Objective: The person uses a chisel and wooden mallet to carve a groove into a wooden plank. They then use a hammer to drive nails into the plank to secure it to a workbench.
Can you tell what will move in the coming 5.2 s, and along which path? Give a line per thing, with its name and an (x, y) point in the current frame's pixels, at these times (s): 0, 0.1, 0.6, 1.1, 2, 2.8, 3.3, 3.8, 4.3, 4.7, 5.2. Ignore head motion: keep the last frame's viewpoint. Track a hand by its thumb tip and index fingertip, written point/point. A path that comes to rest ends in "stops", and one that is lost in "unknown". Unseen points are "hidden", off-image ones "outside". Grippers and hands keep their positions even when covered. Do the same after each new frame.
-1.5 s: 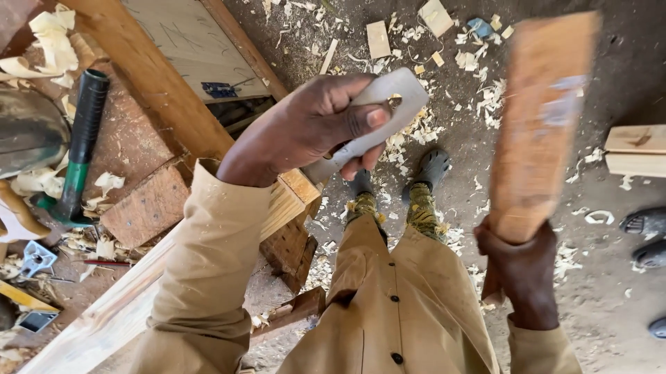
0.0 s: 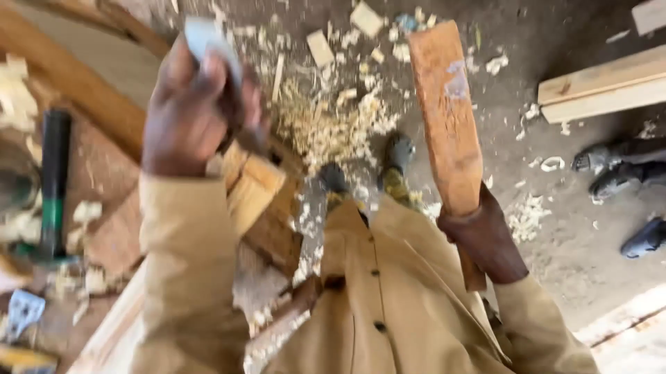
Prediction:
wooden mallet: (450, 135) (465, 161) (448, 155) (444, 155) (425, 141) (460, 157) (537, 115) (460, 105) (628, 239) (429, 117) (618, 249)
flat slotted metal chisel blade: (224, 73) (291, 89) (300, 75) (350, 126) (342, 137) (313, 92) (307, 151) (260, 122) (276, 153) (292, 124) (287, 171)
left hand: (229, 95)/(236, 96) (278, 59)/(291, 64) (310, 56)/(326, 70) (374, 117)/(371, 128) (375, 106)/(377, 115) (314, 62)/(328, 71) (308, 150)/(326, 155) (245, 107)/(281, 100) (277, 158)/(305, 148) (280, 107)/(307, 93) (291, 176)/(315, 172)
right hand: (448, 231)/(457, 214) (451, 238)/(461, 215) (441, 240)/(454, 225) (436, 240)/(450, 224) (448, 248)/(437, 203) (449, 245)/(465, 214) (479, 238)/(514, 204) (455, 242)/(489, 220) (483, 262)/(519, 264) (432, 243)/(465, 197) (507, 269)/(552, 250)

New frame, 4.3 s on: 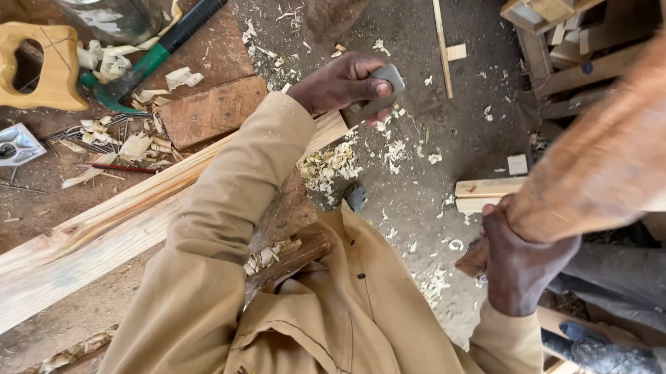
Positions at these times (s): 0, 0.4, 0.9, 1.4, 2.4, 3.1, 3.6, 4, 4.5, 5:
wooden mallet: (583, 171) (450, 123) (588, 161) (569, 206) (71, 159) (74, 121) stops
flat slotted metal chisel blade: (375, 96) (376, 87) (370, 115) (373, 126) (42, 264) (358, 163) (366, 141) (361, 152) (353, 124) (338, 96)
long grooved wooden plank: (130, 223) (130, 223) (130, 223) (130, 223) (130, 223) (180, 205) (242, 176) (227, 190) (206, 155) (186, 160)
left hand: (387, 93)/(390, 102) (388, 67)/(392, 73) (384, 113)/(386, 125) (388, 127)/(389, 137) (92, 259)/(82, 254) (349, 158)/(294, 99) (368, 141)/(316, 89) (348, 142)/(304, 88) (342, 126)/(292, 66) (326, 130)/(274, 70)
right hand: (490, 207)/(516, 203) (436, 212)/(461, 183) (509, 206)/(541, 187) (486, 207)/(547, 197) (156, 143)/(116, 115) (368, 176)/(353, 175) (375, 154)/(355, 164) (374, 155)/(348, 165) (362, 134)/(338, 147) (345, 120)/(333, 144)

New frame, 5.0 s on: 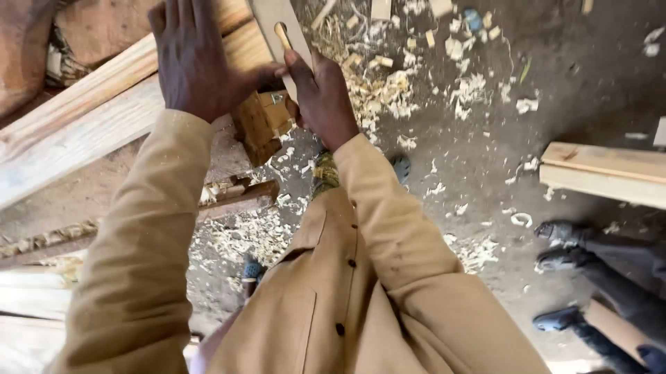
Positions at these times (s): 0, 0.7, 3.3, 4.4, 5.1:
flat slotted metal chisel blade: (284, 39) (277, 123) (319, 39) outside outside
long grooved wooden plank: (104, 114) (43, 147) hidden (145, 155) (189, 161)
left hand: (284, 84)/outside (272, 62)/outside unknown
right hand: (289, 77)/(285, 105) (345, 116)/(320, 114) (277, 65)/(285, 85) (130, 51)/(116, 21) (394, 86)/(395, 107)

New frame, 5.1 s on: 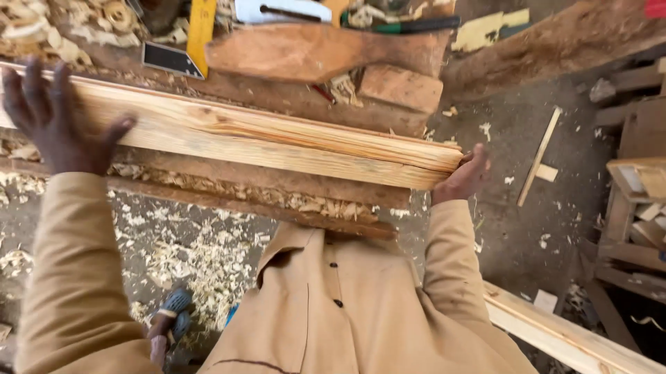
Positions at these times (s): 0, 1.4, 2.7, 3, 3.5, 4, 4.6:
long grooved wooden plank: (219, 130) (318, 125) (388, 111) (389, 119) (310, 125) (160, 104) (173, 55)
left hand: (119, 115)/(51, 70) (362, 176)/(362, 136) (374, 140)/(358, 106) (373, 136)/(356, 104) (372, 148)/(367, 110) (380, 166)/(375, 135) (258, 48)/(254, 38)
right hand: (478, 152)/(469, 166) (429, 176)/(441, 146) (436, 144)/(437, 123) (433, 137)/(433, 110) (427, 160)/(435, 126) (403, 124)/(408, 109) (362, 83)/(354, 43)

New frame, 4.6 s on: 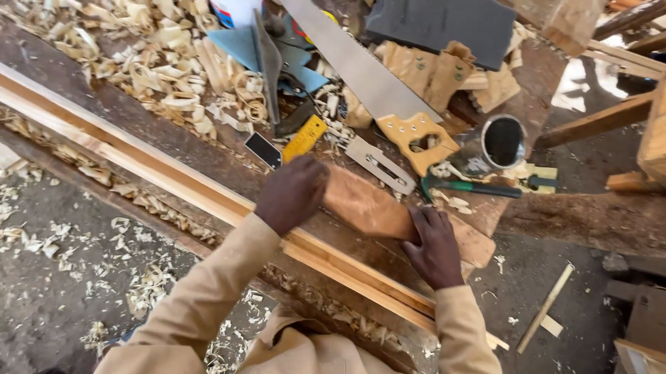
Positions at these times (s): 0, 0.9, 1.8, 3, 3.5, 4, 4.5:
wooden mallet: (369, 208) (349, 189) (349, 189) hidden hidden hidden hidden
long grooved wooden plank: (208, 192) (208, 192) (208, 192) (383, 230) (382, 239) (382, 236) (445, 255)
green claw hammer with black grip: (468, 187) (468, 184) (533, 257) outside outside outside outside
small metal nail: hidden hidden (380, 242) (466, 293) (466, 297) hidden hidden
left hand: (326, 189)/(326, 180) (340, 142)/(344, 134) (386, 254)/(390, 256) (472, 296)/(461, 292) (466, 291)/(467, 296) (445, 277)/(456, 288) (447, 275)/(450, 281)
right hand: (403, 244)/(408, 209) (451, 211)/(440, 184) (522, 288)/(522, 281) outside outside outside outside

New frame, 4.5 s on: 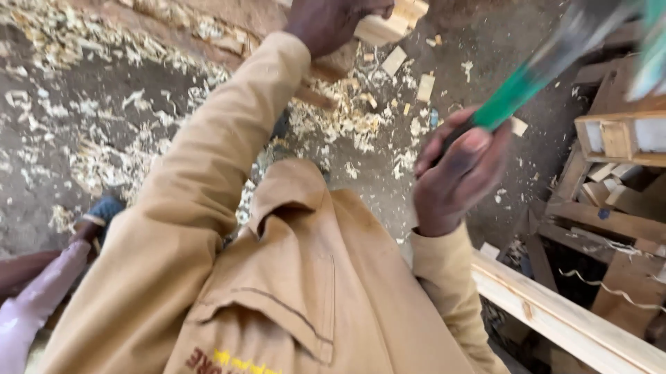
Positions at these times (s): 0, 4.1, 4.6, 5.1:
long grooved wooden plank: (380, 21) (380, 8) (416, 7) (381, 8)
green claw hammer with black grip: (515, 91) (395, 53) (453, 77) (423, 59)
left hand: (372, 18)/(376, 26) (354, 24)/(350, 21) (348, 30)/(357, 6) (360, 12)/(346, 6)
right hand: (467, 142)/(446, 121) (476, 98)/(454, 88) (527, 145)/(478, 142) (421, 90)/(406, 116)

